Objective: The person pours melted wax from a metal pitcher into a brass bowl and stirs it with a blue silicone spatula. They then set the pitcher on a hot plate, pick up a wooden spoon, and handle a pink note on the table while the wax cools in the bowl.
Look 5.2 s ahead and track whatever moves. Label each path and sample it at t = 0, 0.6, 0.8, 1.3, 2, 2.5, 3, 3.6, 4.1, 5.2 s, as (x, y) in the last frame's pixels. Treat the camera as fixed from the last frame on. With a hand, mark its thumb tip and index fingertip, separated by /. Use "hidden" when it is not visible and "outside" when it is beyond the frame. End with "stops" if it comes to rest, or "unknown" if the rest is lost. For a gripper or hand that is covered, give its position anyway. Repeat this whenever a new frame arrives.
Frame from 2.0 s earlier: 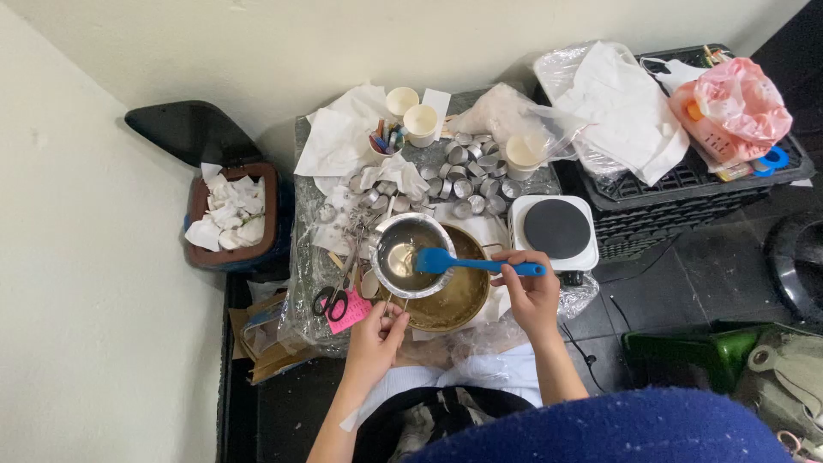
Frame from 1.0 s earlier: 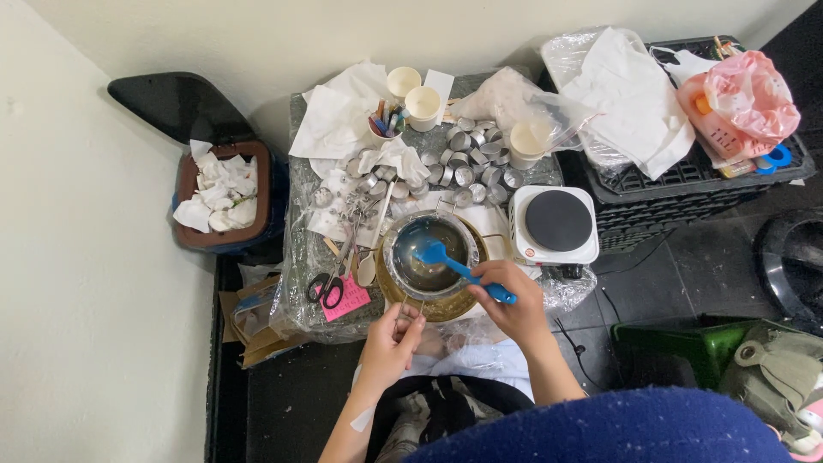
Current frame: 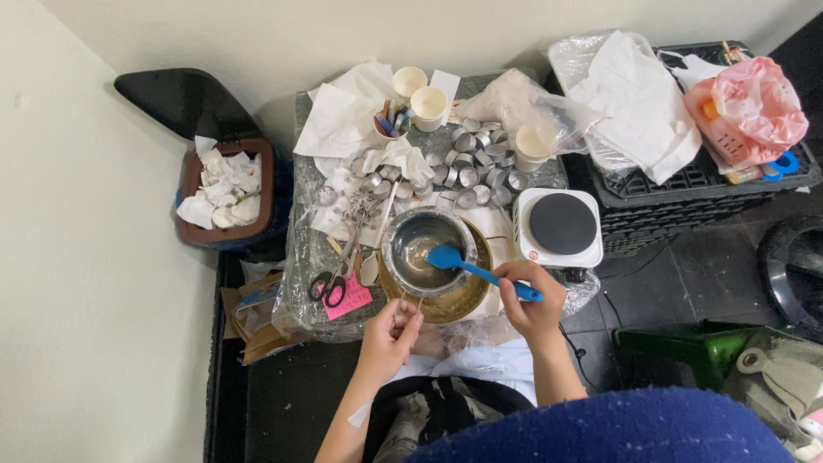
steel melting pitcher: (426, 251) (426, 254) (428, 256) (423, 255) (414, 251) (407, 244) (407, 243) (412, 239) (402, 234) (381, 239)
blue silicone spatula: (484, 274) (470, 284) (471, 269) (480, 275) (477, 266) (524, 266) (503, 277) (507, 279) (513, 285) (497, 290)
left hand: (420, 318)/(417, 318) (417, 318)/(413, 320) (420, 324)/(414, 321) (416, 323)/(409, 319) (405, 316)/(397, 314) (398, 309)/(393, 306) (398, 308)/(392, 305) (399, 300)/(393, 297) (393, 298)/(386, 294) (375, 305)/(370, 301)
right hand: (500, 275)/(506, 277) (489, 280)/(488, 281) (487, 276)/(486, 268) (497, 271)/(492, 269) (498, 277)/(503, 272) (566, 273)/(567, 269) (542, 276)/(539, 270) (540, 279)/(539, 273) (537, 284)/(537, 282) (519, 286)/(513, 288)

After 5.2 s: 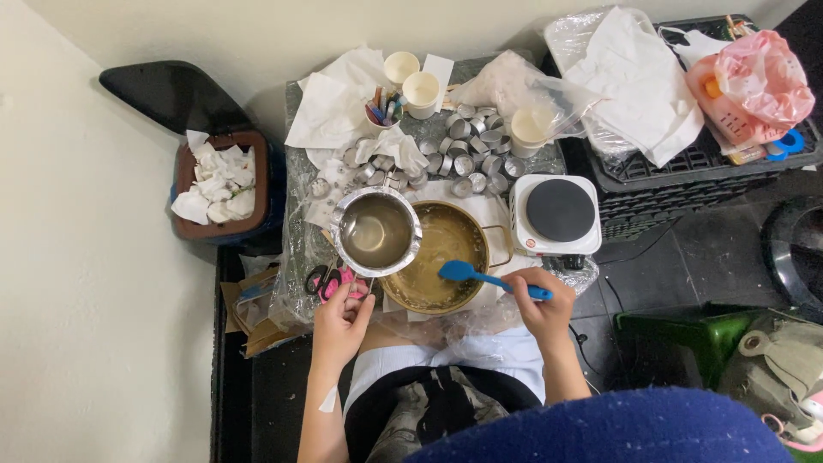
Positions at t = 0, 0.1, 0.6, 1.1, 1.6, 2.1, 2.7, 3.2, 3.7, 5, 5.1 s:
steel melting pitcher: (375, 231) (375, 232) (369, 230) (378, 229) (386, 229) (388, 226) (387, 225) (380, 223) (377, 223) (391, 221) (393, 219)
blue silicone spatula: (494, 280) (480, 289) (469, 277) (491, 282) (469, 268) (472, 282) (468, 285) (453, 287) (468, 279) (470, 291) (457, 289)
left hand: (372, 298)/(366, 294) (372, 298)/(367, 293) (367, 295)/(363, 292) (372, 295)/(366, 292) (377, 294)/(371, 289) (378, 292)/(371, 287) (377, 291)/(371, 286) (371, 290)/(365, 283) (368, 291)/(362, 287) (378, 287)/(372, 280) (379, 287)/(373, 277)
right hand: (515, 276)/(510, 278) (497, 292)/(493, 288) (489, 277)/(485, 276) (516, 273)/(508, 282) (483, 274)/(483, 270) (484, 285)/(484, 282) (485, 284)/(483, 284) (457, 296)/(461, 297) (466, 286)/(476, 291) (473, 298)/(485, 304) (463, 296)/(475, 301)

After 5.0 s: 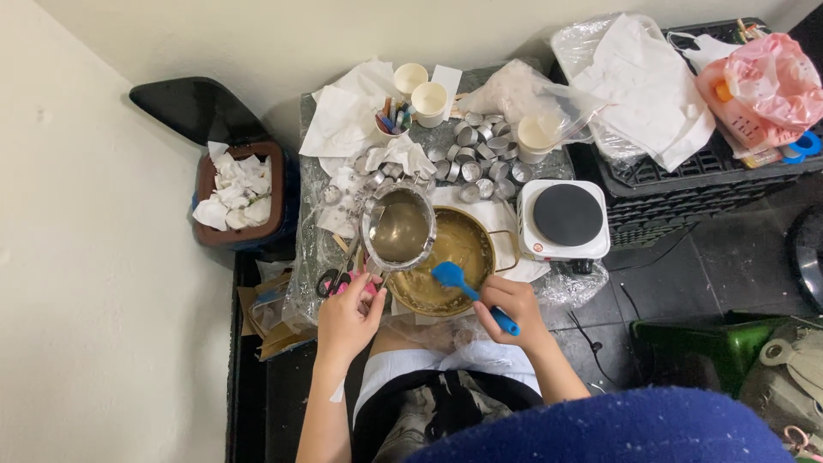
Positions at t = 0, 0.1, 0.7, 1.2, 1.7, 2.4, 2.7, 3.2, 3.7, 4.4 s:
blue silicone spatula: (475, 296) (461, 294) (484, 293) (482, 266) (468, 281) (469, 272) (479, 262) (467, 272) (492, 277) (483, 279)
left hand: (384, 290)/(379, 284) (385, 290)/(379, 281) (380, 284)/(376, 274) (381, 284)/(376, 272) (377, 284)/(370, 268) stops
right hand: (477, 303)/(489, 309) (468, 301)/(479, 306) (494, 282)/(498, 295) (485, 268)/(493, 275) (477, 278)/(483, 284) (474, 274)/(487, 283) (487, 259)/(490, 265) (474, 276)/(481, 277) (506, 262)/(505, 276) (491, 267)/(497, 280)

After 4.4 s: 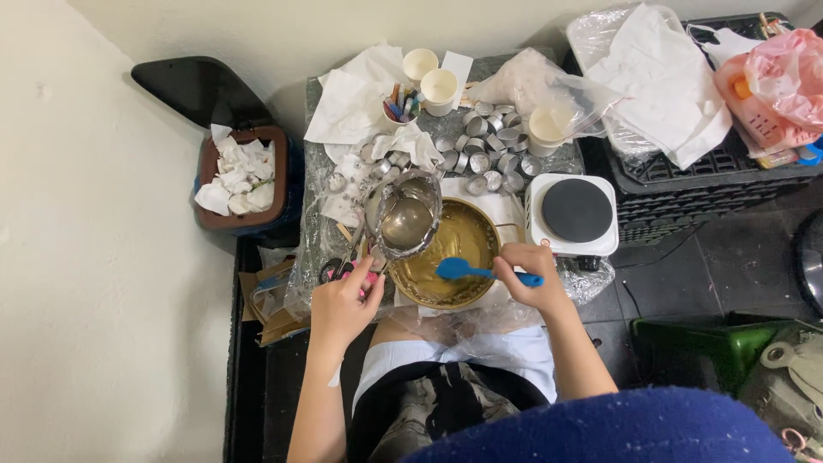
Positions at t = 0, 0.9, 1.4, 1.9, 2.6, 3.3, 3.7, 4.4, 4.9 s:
blue silicone spatula: (489, 273) (464, 282) (484, 267) (473, 281) (471, 276) (470, 281) (468, 271) (470, 273) (485, 271)
right hand: (498, 260)/(503, 274) (473, 280)/(476, 282) (493, 265)/(495, 271) (485, 275)/(484, 280) (482, 269)/(486, 275) (478, 276)/(484, 283) (476, 274)/(484, 278) (477, 275)/(485, 279) (490, 266)/(499, 278)

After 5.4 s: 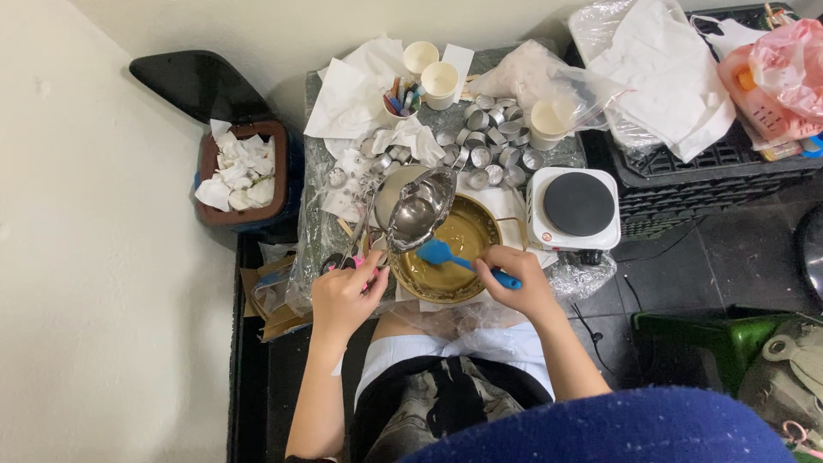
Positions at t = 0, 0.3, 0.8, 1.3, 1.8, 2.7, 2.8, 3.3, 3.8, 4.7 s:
blue silicone spatula: (469, 265) (474, 273) (485, 261) (481, 273) (486, 264) (476, 265) (481, 262) (478, 272) (482, 270) (486, 251)
right hand: (478, 265)/(484, 270) (482, 265)/(491, 274) (494, 252)/(500, 265) (490, 261)/(494, 271) (493, 259)/(497, 267) (478, 266)/(487, 268) (484, 260)/(493, 266) (486, 260)/(487, 270) (492, 257)/(493, 270) (512, 259)/(530, 244)

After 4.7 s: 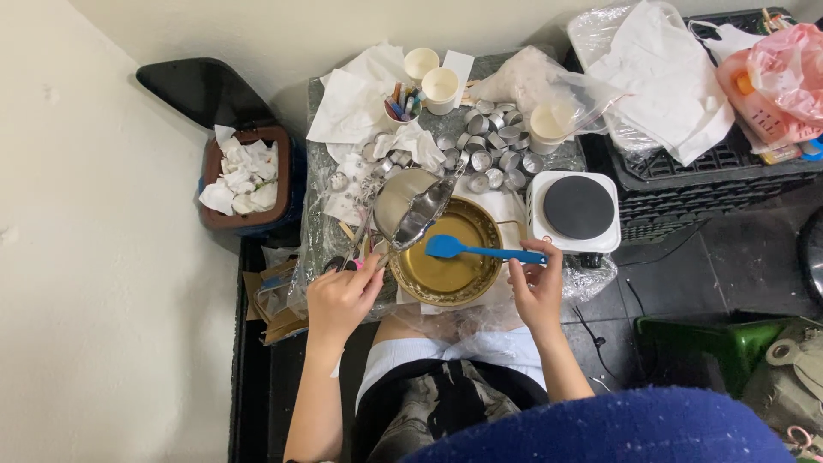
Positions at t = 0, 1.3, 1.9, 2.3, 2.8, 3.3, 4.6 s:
steel melting pitcher: (413, 208) (373, 231) (396, 224) (415, 227) (419, 229) (426, 230) (426, 224)
blue silicone spatula: (486, 252) (457, 254) stops
crumpled white tissue: (413, 144) (399, 133) (414, 188) (467, 199) (412, 235) (418, 241) (427, 251)
left hand: (379, 269)/(376, 255) (369, 297)/(359, 278) (382, 289)/(369, 268) (390, 292)/(381, 274) (398, 295)/(390, 277) (401, 295)/(394, 278) (411, 293)/(405, 275)
right hand: (513, 261)/(531, 247) (417, 141)/(413, 136) (452, 196)/(453, 180) (486, 201)/(485, 189) (445, 246)/(428, 229) (436, 251)/(432, 224) (441, 238)/(433, 235)

